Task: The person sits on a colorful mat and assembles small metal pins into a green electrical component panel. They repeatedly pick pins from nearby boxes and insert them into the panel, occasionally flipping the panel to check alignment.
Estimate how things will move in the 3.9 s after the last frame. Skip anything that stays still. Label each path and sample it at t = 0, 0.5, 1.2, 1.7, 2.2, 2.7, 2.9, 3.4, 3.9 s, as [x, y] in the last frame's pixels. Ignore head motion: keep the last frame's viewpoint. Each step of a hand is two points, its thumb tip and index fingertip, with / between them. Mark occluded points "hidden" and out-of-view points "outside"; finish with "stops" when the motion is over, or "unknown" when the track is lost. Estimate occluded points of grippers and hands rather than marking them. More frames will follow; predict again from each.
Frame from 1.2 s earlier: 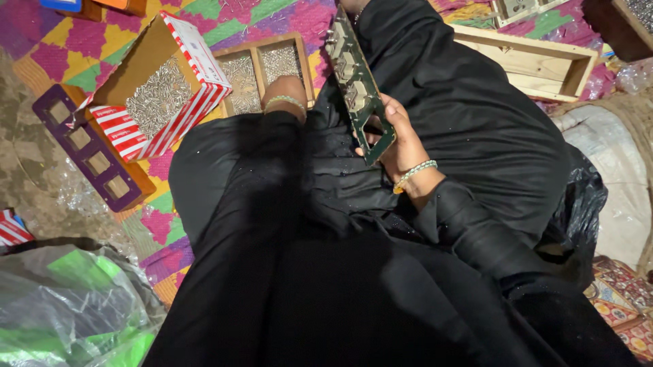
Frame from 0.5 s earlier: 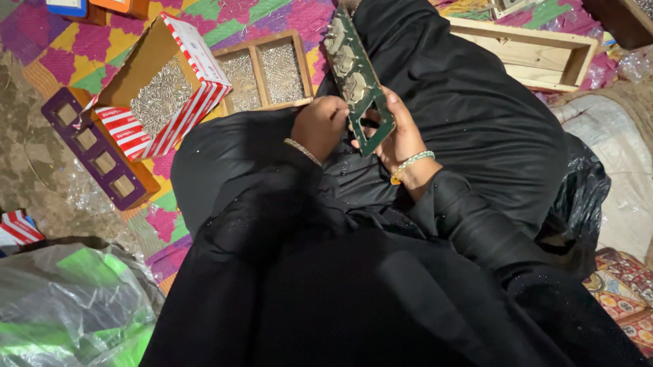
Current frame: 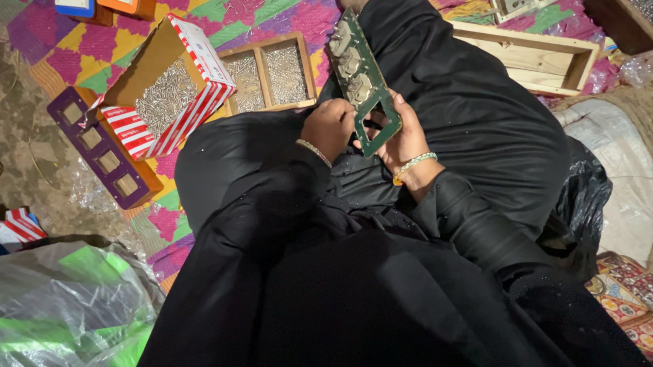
green electrical panel with white sockets: [362, 84] [365, 81] [364, 79] [363, 78] [363, 79] [360, 79] [359, 78] [351, 77] [306, 89]
left hand: [351, 109]/[349, 108] [355, 118]/[355, 113] [352, 111]/[354, 106] [350, 109]/[348, 106] [351, 110]/[348, 108] [352, 108]/[347, 108] [350, 109]/[348, 106] [342, 106]/[338, 106] [282, 91]/[269, 69]
right hand: [400, 93]/[374, 88] [402, 93]/[377, 85] [400, 90]/[376, 83] [397, 91]/[373, 85] [398, 90]/[375, 85] [397, 89]/[374, 84] [396, 89]/[373, 82] [378, 102]/[368, 86] [350, 151]/[345, 112]

